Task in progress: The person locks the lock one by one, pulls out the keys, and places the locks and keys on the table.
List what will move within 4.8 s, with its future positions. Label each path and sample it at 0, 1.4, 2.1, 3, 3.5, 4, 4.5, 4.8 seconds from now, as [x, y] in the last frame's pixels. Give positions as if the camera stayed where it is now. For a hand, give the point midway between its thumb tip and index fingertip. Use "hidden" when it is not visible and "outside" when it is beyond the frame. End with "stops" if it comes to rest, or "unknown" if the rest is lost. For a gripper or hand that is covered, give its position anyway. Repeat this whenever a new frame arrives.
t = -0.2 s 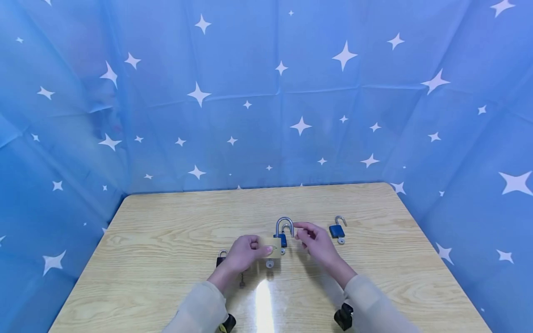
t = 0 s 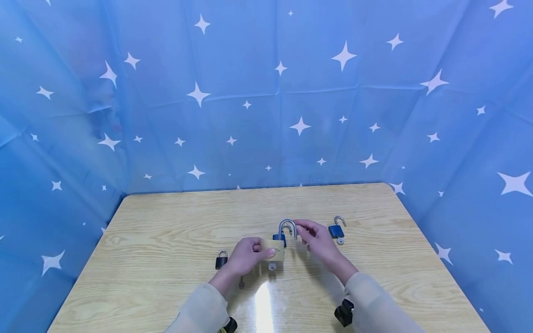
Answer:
left hand: [272, 254] [281, 257] [285, 259] [288, 251] [286, 251] [286, 250] stops
right hand: [302, 225] [281, 226] [283, 226] [284, 227] [280, 229] [281, 231] [279, 225] [278, 225]

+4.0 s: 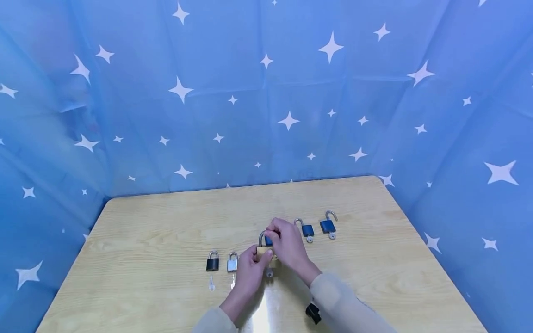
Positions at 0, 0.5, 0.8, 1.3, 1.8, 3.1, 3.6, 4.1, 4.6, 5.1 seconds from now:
large brass padlock: [266, 251] [266, 244] [266, 245] [266, 245] [260, 240] [260, 239] [260, 238] [258, 239] [256, 236] [253, 238]
silver key of the brass padlock: [270, 273] [271, 264] [269, 265] [268, 266] [263, 259] [262, 257] [262, 256] [263, 257] [261, 263] [260, 271]
left hand: [278, 249] [278, 244] [277, 245] [274, 245] [268, 238] [267, 238] [267, 238] [266, 237] [264, 236] [259, 234]
right hand: [272, 229] [270, 223] [269, 224] [280, 222] [283, 252] [268, 257] [269, 258] [268, 261] [266, 270] [266, 277]

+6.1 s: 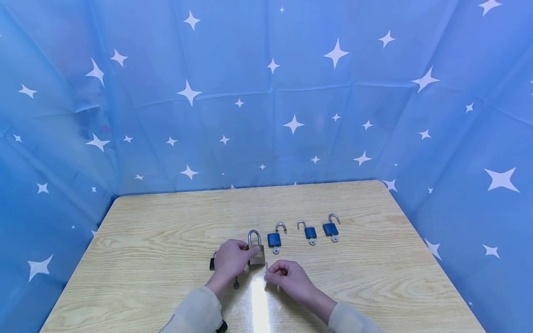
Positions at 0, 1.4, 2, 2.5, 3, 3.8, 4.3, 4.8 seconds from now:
silver key of the brass padlock: [267, 271] [265, 277] [259, 282] stops
left hand: [259, 254] [258, 255] [257, 255] [256, 246] [255, 241] [256, 240] [274, 241] [282, 242]
right hand: [273, 276] [274, 283] [269, 288] [265, 286] [266, 284] [270, 283] [290, 272] [305, 256]

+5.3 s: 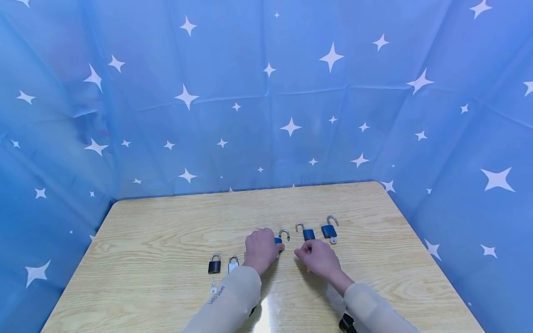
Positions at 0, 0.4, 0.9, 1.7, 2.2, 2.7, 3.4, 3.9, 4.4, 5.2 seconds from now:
blue padlock: [278, 240] [281, 243] [281, 244] [275, 243] [271, 249] [276, 253] [280, 255] stops
silver key of the blue padlock: [278, 257] [279, 258] [280, 259] [276, 258] [272, 263] [275, 268] [280, 271] stops
left hand: [284, 247] [287, 249] [287, 249] [281, 247] [277, 252] [282, 255] [289, 258] [288, 257] [288, 256] [289, 260]
right hand: [305, 255] [305, 255] [305, 253] [307, 241] [296, 230] [289, 233] [285, 237] [285, 237] [285, 239] [285, 244]

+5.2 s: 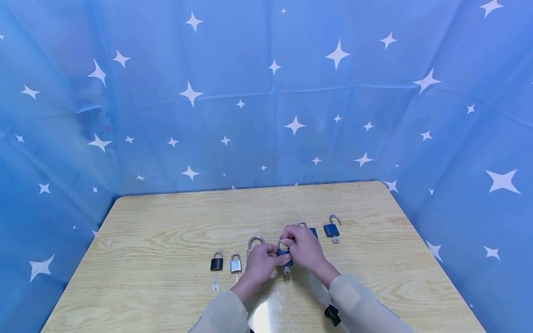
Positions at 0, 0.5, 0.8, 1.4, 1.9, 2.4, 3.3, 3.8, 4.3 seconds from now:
blue padlock: [285, 255] [284, 255] [284, 255] [284, 252] [278, 245] [278, 243] [278, 243] [278, 243] [274, 239]
silver key of the blue padlock: [286, 270] [286, 271] [286, 272] [286, 267] [282, 258] stops
left hand: [292, 259] [291, 260] [291, 261] [290, 257] [286, 248] [286, 245] [284, 247] [283, 247] [282, 242]
right hand: [289, 243] [288, 244] [289, 244] [296, 243] [294, 256] [289, 256] [288, 258] [288, 259] [287, 262]

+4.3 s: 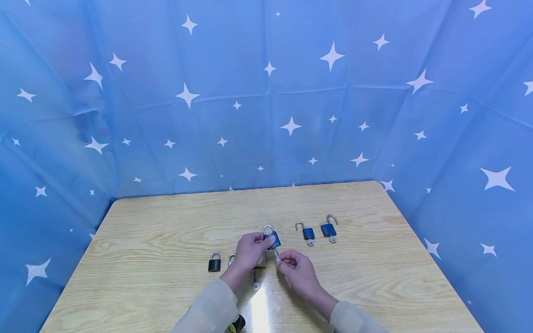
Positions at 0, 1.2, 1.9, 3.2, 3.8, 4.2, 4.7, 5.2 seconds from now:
blue padlock: [272, 239] [279, 249] [281, 254] stops
silver key of the blue padlock: [277, 258] [291, 263] [294, 260] [288, 270] [281, 276] stops
left hand: [279, 242] [284, 252] [285, 256] [279, 249] [269, 245] stops
right hand: [284, 262] [299, 265] [300, 266] [294, 275] [290, 279] stops

